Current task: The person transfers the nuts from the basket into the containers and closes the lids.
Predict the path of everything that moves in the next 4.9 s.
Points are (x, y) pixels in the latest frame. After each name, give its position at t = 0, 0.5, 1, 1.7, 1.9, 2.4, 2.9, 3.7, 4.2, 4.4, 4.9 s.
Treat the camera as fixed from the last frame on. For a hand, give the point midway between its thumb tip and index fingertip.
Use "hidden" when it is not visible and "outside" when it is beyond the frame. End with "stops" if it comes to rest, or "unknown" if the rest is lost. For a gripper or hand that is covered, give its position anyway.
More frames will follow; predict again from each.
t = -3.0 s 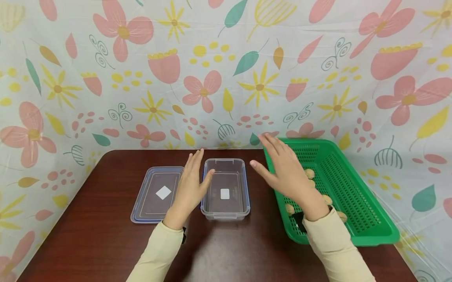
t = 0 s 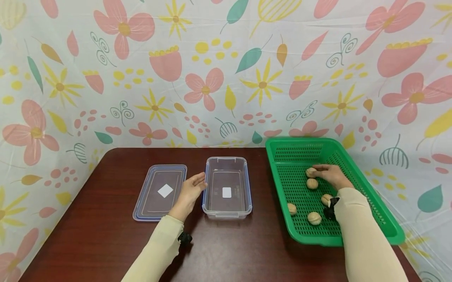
tan walnut: (311, 172) (310, 169) (307, 159) (298, 147) (295, 143) (283, 138) (265, 136) (236, 145) (223, 150) (220, 152) (216, 159)
right hand: (319, 169) (318, 165) (316, 155) (309, 144) (305, 140) (293, 135) (274, 133) (244, 142) (232, 147) (228, 150) (225, 156)

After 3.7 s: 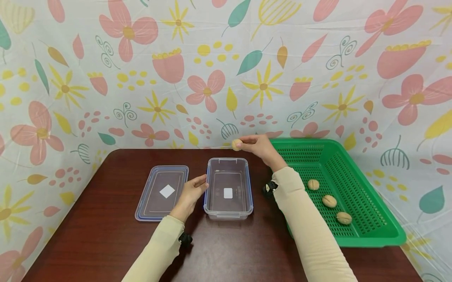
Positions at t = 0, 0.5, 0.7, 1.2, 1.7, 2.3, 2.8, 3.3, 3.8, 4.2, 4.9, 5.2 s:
tan walnut: (237, 145) (225, 150) (221, 152) (218, 159) (217, 165) (217, 170) (221, 178) stops
right hand: (245, 143) (233, 148) (230, 150) (226, 157) (225, 163) (225, 167) (226, 165) (228, 162) (230, 156) (234, 153) (246, 147) (254, 144)

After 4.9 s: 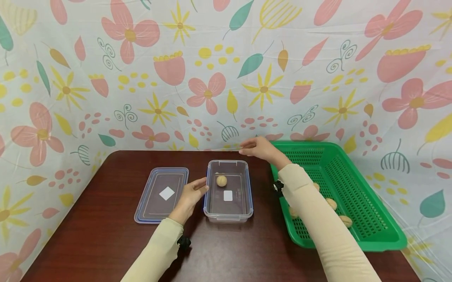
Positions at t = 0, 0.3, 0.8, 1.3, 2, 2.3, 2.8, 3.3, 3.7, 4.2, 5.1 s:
tan walnut: (316, 186) (316, 186) (316, 186) (316, 186) (316, 186) (316, 186) (313, 188) (313, 188) (313, 187) (311, 183) (304, 170)
right hand: (247, 149) (255, 146) (275, 144) (295, 150) (318, 166) (321, 175) (320, 182) (320, 183) (320, 183) (319, 178) (313, 167)

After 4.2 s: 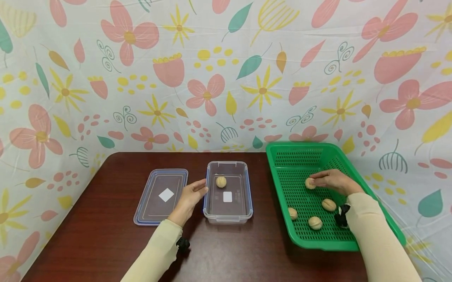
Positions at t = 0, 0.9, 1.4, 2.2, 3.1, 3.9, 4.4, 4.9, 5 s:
tan walnut: (310, 183) (303, 171) (294, 167) (279, 167) (251, 167) (226, 170) (223, 176) (217, 186) (216, 188)
right hand: (318, 179) (312, 167) (302, 163) (287, 163) (259, 164) (233, 167) (229, 174) (224, 183) (223, 185)

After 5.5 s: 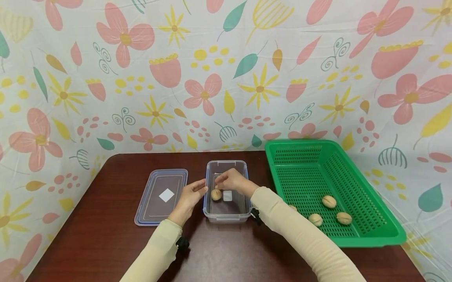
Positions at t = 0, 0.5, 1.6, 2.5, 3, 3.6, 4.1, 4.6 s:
right hand: (223, 184) (226, 171) (264, 150) (315, 159) (331, 172) (330, 182) (333, 194) (333, 197)

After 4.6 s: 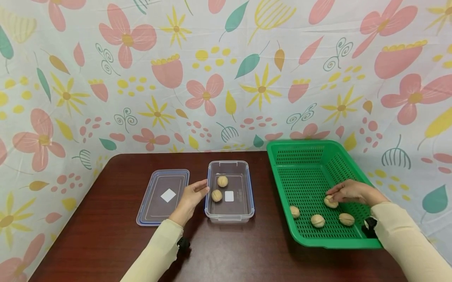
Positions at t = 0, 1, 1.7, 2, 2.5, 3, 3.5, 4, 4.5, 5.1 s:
tan walnut: (331, 201) (315, 180) (304, 170) (301, 166) (280, 166) (251, 168) (226, 183) (221, 197) (215, 213) (215, 213)
right hand: (336, 197) (324, 175) (314, 165) (311, 162) (291, 162) (261, 163) (235, 180) (229, 194) (230, 191) (247, 183)

